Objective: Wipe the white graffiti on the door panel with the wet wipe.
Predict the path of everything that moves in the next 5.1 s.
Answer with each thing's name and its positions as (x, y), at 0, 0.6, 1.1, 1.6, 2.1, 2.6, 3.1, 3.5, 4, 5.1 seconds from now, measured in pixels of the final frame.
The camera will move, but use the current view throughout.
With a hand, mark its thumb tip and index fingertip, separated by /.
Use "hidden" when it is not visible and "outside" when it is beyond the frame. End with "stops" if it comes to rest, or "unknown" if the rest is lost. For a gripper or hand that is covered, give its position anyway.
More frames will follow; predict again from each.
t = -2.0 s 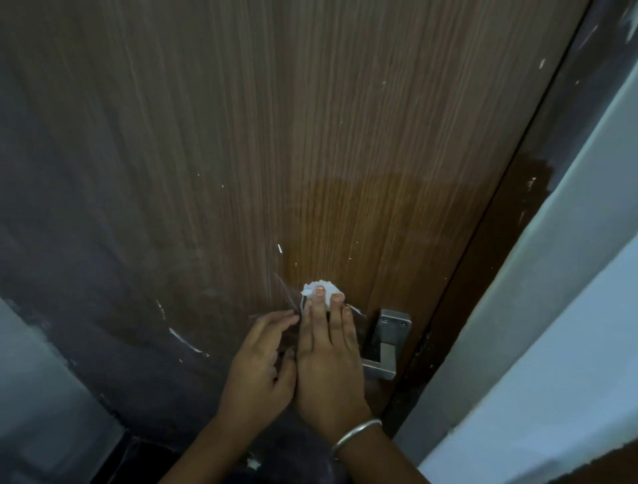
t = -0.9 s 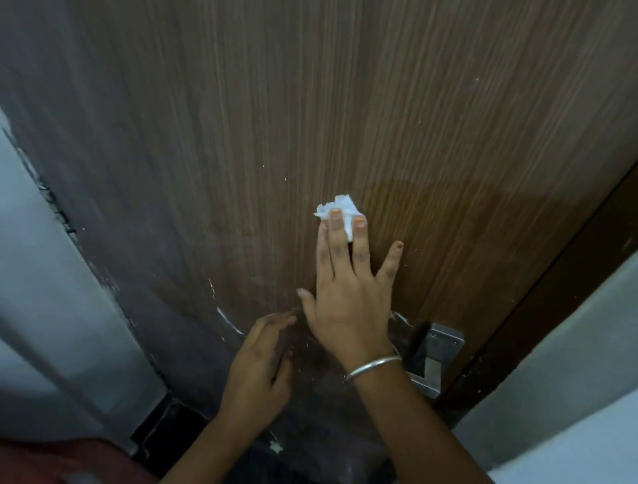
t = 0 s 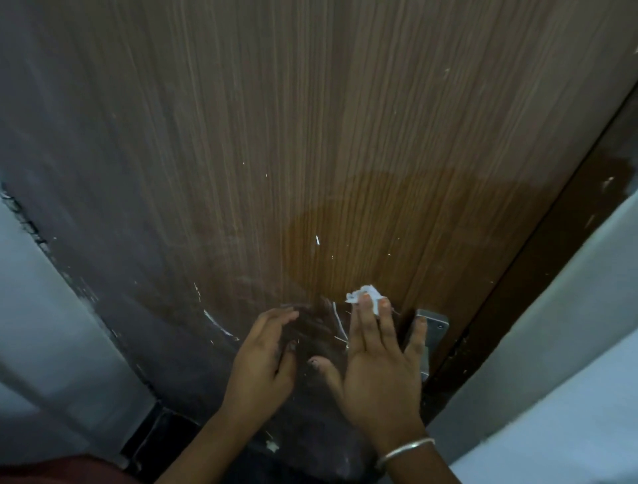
white wet wipe: (366, 297) (393, 315) (344, 297) (359, 302) (368, 311) (386, 323) (323, 300) (308, 294) (381, 333) (287, 301)
left hand: (289, 346)/(300, 310) (305, 347)/(328, 323) (348, 333)/(356, 319) (355, 318)/(357, 302) (347, 329)/(369, 317) (359, 365)/(390, 342) (322, 349)/(322, 304) (324, 346)/(313, 297) (361, 392)/(384, 347) (317, 369)/(295, 311)
right hand: (316, 353)/(361, 315) (327, 345)/(379, 328) (331, 359)/(335, 294) (361, 358)/(386, 317) (358, 354)/(397, 307) (356, 349)/(411, 308) (357, 349)/(412, 307) (356, 349)/(413, 308) (349, 357)/(412, 308) (349, 354)/(409, 311)

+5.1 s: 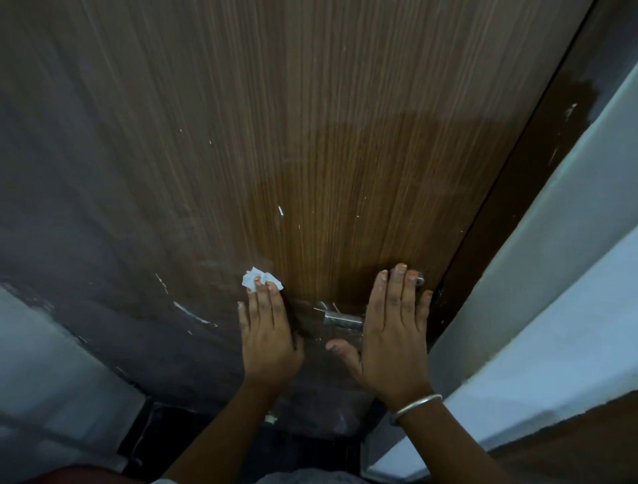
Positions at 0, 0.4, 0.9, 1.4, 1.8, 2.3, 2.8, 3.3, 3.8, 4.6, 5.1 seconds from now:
white wet wipe: (261, 279) (305, 301) (368, 304) (265, 288) (283, 293) (368, 309) (302, 304) (295, 306) (373, 333) (305, 309) (368, 333)
left hand: (302, 342)/(271, 288) (326, 361)/(311, 313) (352, 375)/(362, 325) (286, 345)/(268, 293) (316, 355)/(293, 307) (371, 379)/(370, 329) (313, 374)/(303, 318) (335, 372)/(308, 316) (347, 417)/(357, 370) (320, 372)/(311, 317) (348, 403)/(364, 357)
right hand: (329, 323)/(385, 271) (327, 326)/(381, 271) (339, 326)/(392, 265) (333, 330)/(381, 275) (344, 333)/(390, 271) (345, 333)/(390, 272) (341, 338)/(388, 268) (338, 338)/(380, 273) (341, 343)/(382, 275) (334, 342)/(377, 275) (335, 348)/(373, 279)

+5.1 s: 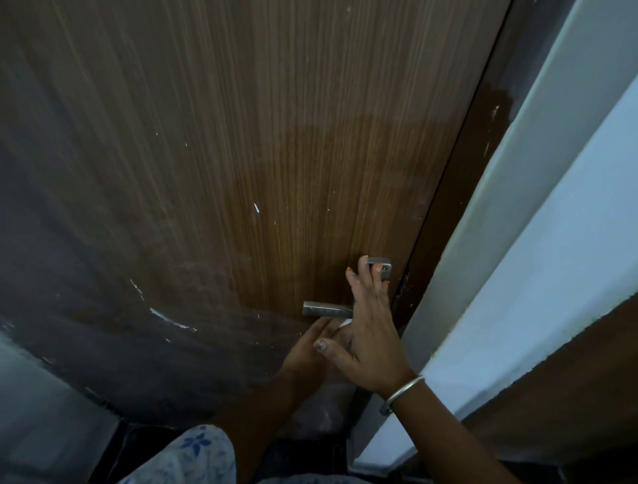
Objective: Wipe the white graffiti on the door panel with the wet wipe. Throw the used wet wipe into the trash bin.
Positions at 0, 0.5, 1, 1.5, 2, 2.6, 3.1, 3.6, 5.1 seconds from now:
white wet wipe: (345, 323) (347, 322) (357, 326) (371, 332) (310, 304) (309, 296) (308, 289) (316, 299) (432, 432)
left hand: (330, 391)/(342, 346) (326, 391)/(347, 339) (347, 369)/(359, 334) (304, 328)/(314, 316) (308, 325)/(319, 315) (301, 322)/(318, 309) (301, 325)/(313, 317) (315, 300)/(313, 283) (419, 447)/(414, 437)
right hand: (313, 333)/(345, 267) (370, 342)/(362, 341) (358, 324)/(353, 316) (372, 327)/(384, 327) (316, 313)/(308, 303) (329, 307)/(327, 300) (302, 290)/(303, 270) (317, 302)/(306, 288) (436, 438)/(440, 435)

